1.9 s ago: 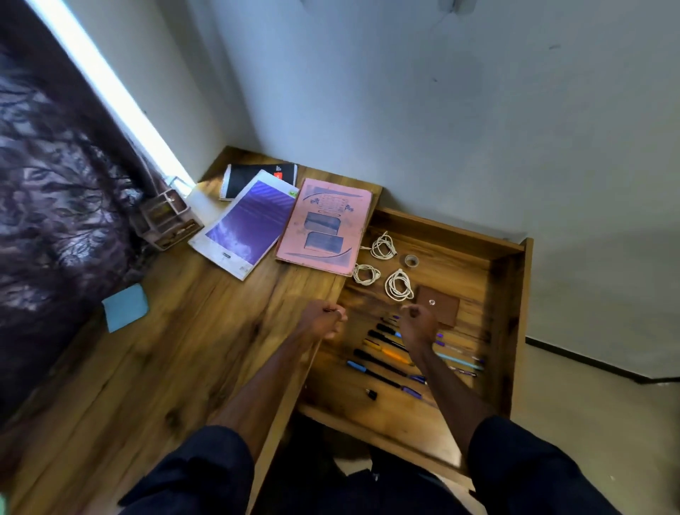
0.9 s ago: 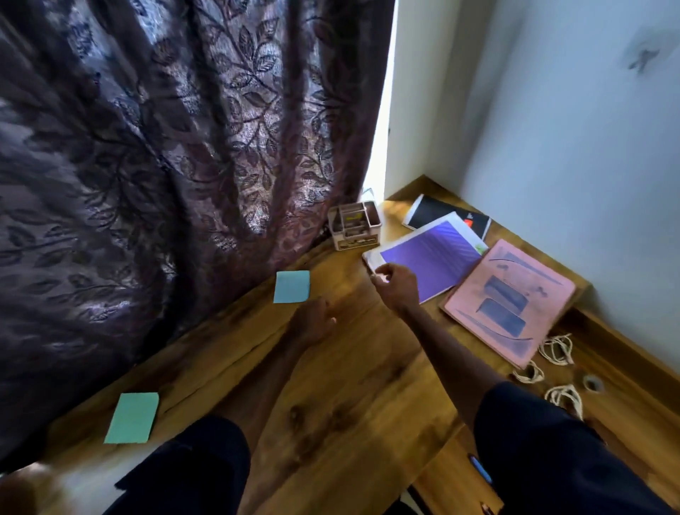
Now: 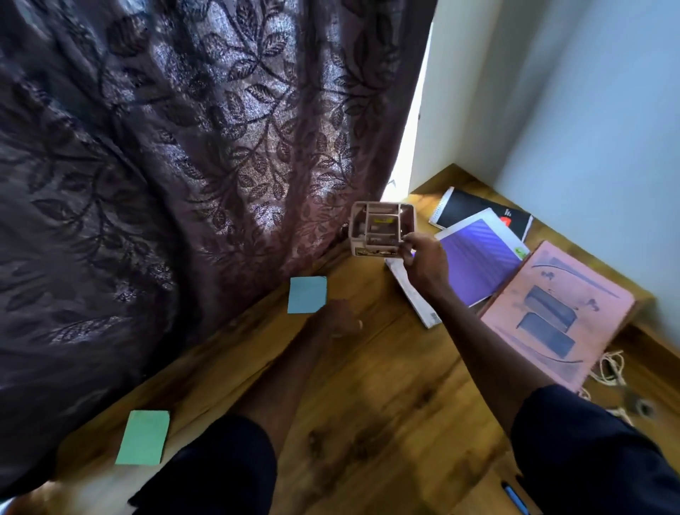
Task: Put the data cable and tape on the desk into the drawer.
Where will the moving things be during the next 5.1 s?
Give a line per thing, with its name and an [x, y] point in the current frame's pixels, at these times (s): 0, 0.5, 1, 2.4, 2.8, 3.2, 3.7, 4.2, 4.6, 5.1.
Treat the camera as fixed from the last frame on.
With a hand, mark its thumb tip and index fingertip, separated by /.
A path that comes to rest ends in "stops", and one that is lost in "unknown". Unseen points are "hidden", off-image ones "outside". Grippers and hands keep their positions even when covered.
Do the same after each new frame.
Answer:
clear plastic compartment organizer: [381, 228] [442, 318] [561, 399] outside stops
wooden desk drawer: [643, 430] [643, 430] [643, 430] [643, 430] [643, 430] [643, 430] [643, 430] [643, 430] [591, 488] [527, 410]
left hand: [360, 322]/[351, 316] [409, 326]/[411, 331] [544, 400]/[532, 397] [677, 487]/[665, 481] outside outside outside outside outside outside
right hand: [409, 248]/[403, 248] [462, 365]/[465, 359] [615, 460]/[631, 453] outside outside outside outside outside outside outside

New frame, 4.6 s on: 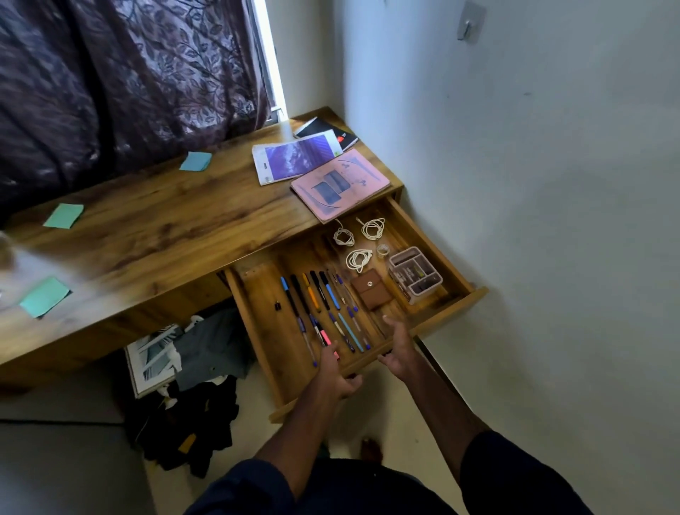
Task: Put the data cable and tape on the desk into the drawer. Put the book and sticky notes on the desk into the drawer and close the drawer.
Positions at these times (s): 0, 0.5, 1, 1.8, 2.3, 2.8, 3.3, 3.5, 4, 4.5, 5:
wooden desk drawer: [345, 301] [332, 266] [326, 252] [324, 247] stops
wooden desk drawer: [117, 334] [117, 334] [117, 334] [117, 334] [117, 334] [117, 334] [117, 334] [117, 334] [117, 340] [125, 341] [95, 345]
left hand: [346, 339]/[360, 354] [302, 279]/[319, 293] [272, 233]/[282, 245] [258, 245]/[265, 245] [171, 284]/[179, 285] [107, 302]/[119, 302] [73, 344]/[88, 341] [80, 356]/[104, 355] [85, 355]/[119, 345] [81, 369]/[114, 357] [97, 367]/[102, 366]
right hand: [382, 318]/[370, 319] [344, 262]/[340, 268] [314, 206]/[317, 229] [291, 219]/[289, 234] [215, 236]/[208, 249] [152, 264]/[147, 274] [138, 302]/[137, 310] [167, 316]/[165, 331] [176, 298]/[169, 309] [184, 316]/[177, 326] [134, 354]/[135, 361]

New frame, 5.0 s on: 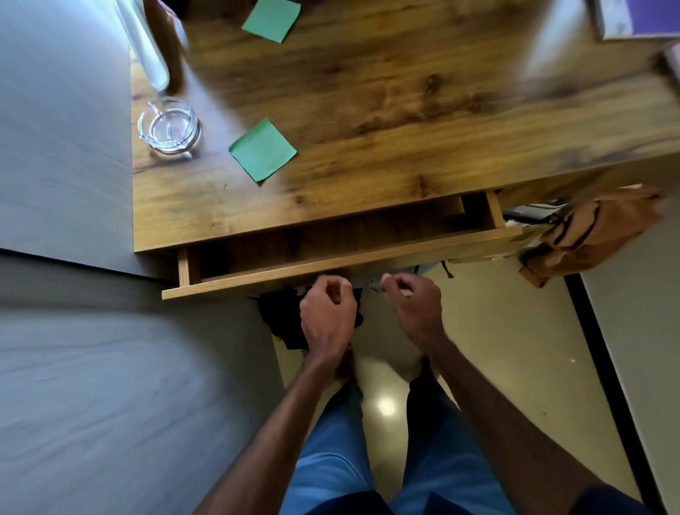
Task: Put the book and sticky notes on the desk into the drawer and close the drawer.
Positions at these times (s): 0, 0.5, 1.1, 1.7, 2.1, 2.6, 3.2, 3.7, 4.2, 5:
wooden desk drawer: [340, 250] [339, 254] [349, 290] [358, 325] [357, 342] stops
pink notebook: [674, 61] [674, 61] [674, 61] [674, 61] [674, 61] [674, 61] [674, 61] [674, 61] outside [638, 76]
left hand: [345, 282]/[347, 281] [347, 257]/[343, 284] [375, 345]/[371, 350] [414, 414]/[392, 403] [419, 453]/[403, 438] [522, 374]/[507, 384] outside outside outside outside
right hand: [387, 277]/[382, 285] [399, 249]/[407, 268] [430, 326]/[435, 337] [484, 390]/[485, 395] [498, 428]/[501, 431] [535, 385]/[526, 390] outside outside outside outside

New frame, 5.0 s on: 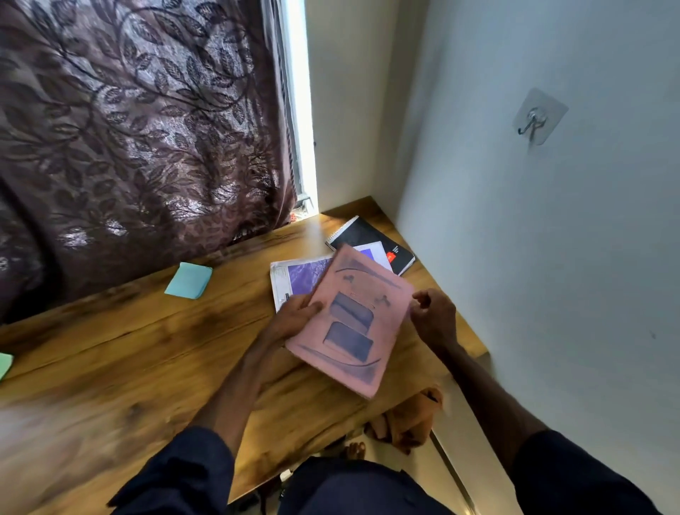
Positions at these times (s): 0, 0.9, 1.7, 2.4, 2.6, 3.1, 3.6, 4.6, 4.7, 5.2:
pink notebook: [351, 320] [311, 317] outside outside outside outside outside outside stops
left hand: [322, 302]/[322, 308] [274, 331]/[276, 335] outside outside outside outside outside outside outside outside
right hand: [414, 304]/[416, 299] [343, 318]/[339, 311] outside outside outside outside outside outside outside outside

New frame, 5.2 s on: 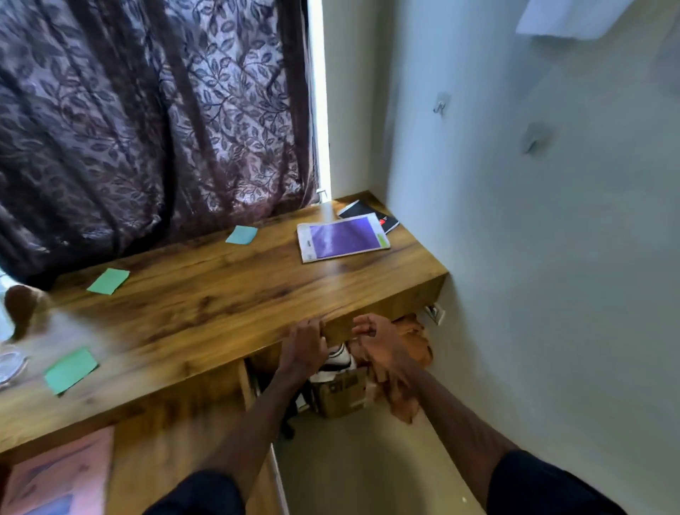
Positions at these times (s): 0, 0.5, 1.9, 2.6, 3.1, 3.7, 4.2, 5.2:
purple and white notebook: [343, 238] [343, 238] [341, 235] [346, 232] [367, 273] [363, 341] [282, 395] [143, 481]
left hand: [326, 338]/[325, 328] [381, 282]/[375, 270] [338, 240]/[340, 233] [328, 253]/[314, 232] [340, 285]/[330, 271] [341, 360]/[340, 362] [245, 401]/[251, 400] [104, 503]/[85, 490]
right hand: [366, 339]/[358, 325] [418, 289]/[409, 278] [371, 227]/[377, 232] [361, 227]/[363, 229] [387, 276]/[390, 269] [399, 328]/[403, 322] [316, 410]/[324, 393] outside/[181, 500]

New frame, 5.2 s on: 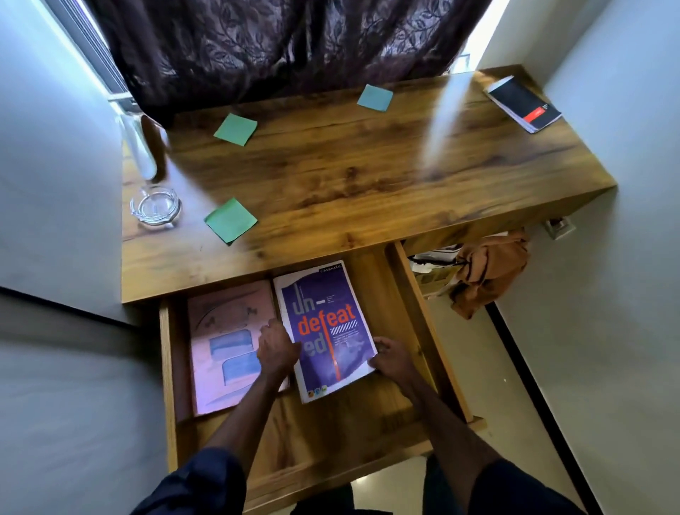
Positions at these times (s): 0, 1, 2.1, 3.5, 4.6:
black notepad with red stripe: [523, 104] [523, 104] [523, 104] [519, 105] [516, 119]
left hand: [304, 342]/[280, 330] [349, 325]/[353, 317] [625, 240]/[615, 237] [527, 127]/[504, 98] [518, 127]/[505, 100]
right hand: [376, 366]/[370, 351] [422, 326]/[416, 309] outside [558, 100]/[564, 103] [563, 102]/[559, 105]

